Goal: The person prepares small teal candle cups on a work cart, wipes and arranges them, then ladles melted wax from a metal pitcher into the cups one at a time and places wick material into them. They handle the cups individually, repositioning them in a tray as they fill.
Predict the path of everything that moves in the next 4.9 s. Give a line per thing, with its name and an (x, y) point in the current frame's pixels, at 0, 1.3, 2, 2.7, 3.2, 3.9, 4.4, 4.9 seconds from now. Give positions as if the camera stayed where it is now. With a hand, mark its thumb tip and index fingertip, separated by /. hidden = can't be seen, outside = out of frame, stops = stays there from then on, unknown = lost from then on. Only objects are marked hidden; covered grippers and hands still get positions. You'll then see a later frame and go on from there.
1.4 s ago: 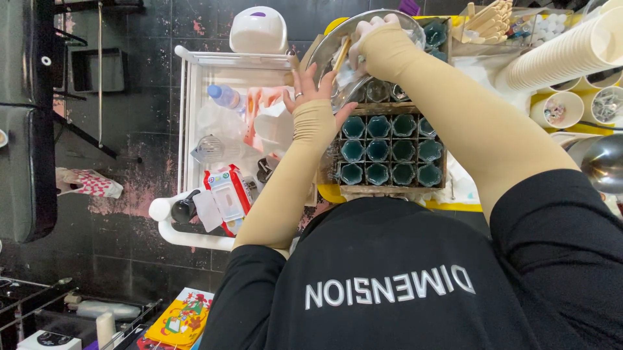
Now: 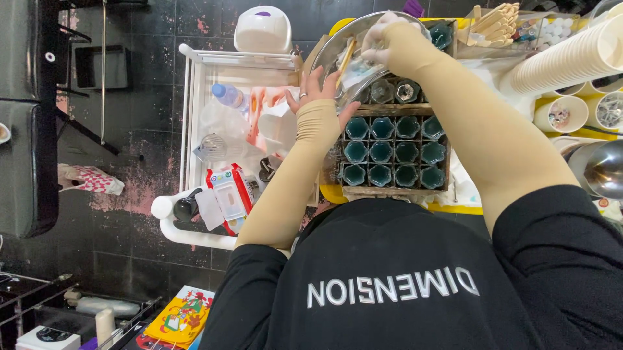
short candle wick with metal tab: (370, 54) (418, 161) (410, 203) (407, 203) (408, 205) (443, 163) (434, 131) (433, 129)
left hand: (357, 105)/(337, 73) (402, 168)/(410, 167) (400, 200)/(409, 201) (402, 212)/(409, 205) (401, 213)/(406, 208) (390, 189)/(402, 166) (383, 195)/(394, 173) (383, 195)/(393, 172)
right hand: (366, 61)/(368, 54) (418, 185)/(440, 171) (417, 201)/(416, 198) (408, 194)/(407, 198) (410, 199)/(409, 196) (445, 160)/(450, 155) (435, 125)/(440, 120) (431, 127)/(437, 121)

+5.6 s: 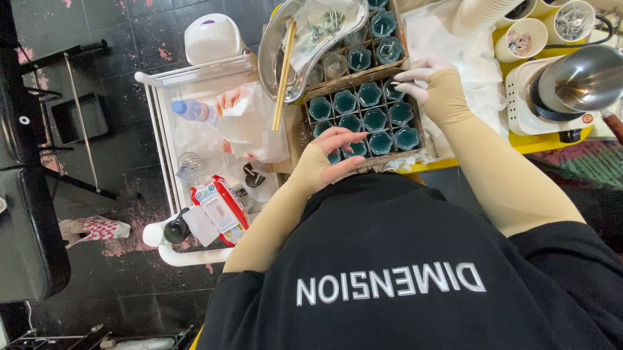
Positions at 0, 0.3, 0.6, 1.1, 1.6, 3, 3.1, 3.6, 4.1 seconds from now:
short candle wick with metal tab: hidden hidden hidden hidden hidden (332, 86) (338, 97) (385, 125) (421, 136)
left hand: (360, 163)/(364, 137) (356, 160)/(360, 135) (332, 135)/(330, 117) (309, 109)/(291, 87) (304, 103)/(281, 81) (336, 94)/(320, 70) (342, 104)/(333, 87) (390, 136)/(384, 118) (419, 141)/(423, 132)
right hand: (398, 90)/(400, 80) (407, 54)/(407, 48) (340, 32)/(341, 25) (308, 49)/(305, 43) (313, 50)/(308, 47) (341, 88)/(344, 88) (350, 99)/(352, 100) (393, 126)/(395, 127) (430, 138)/(435, 141)

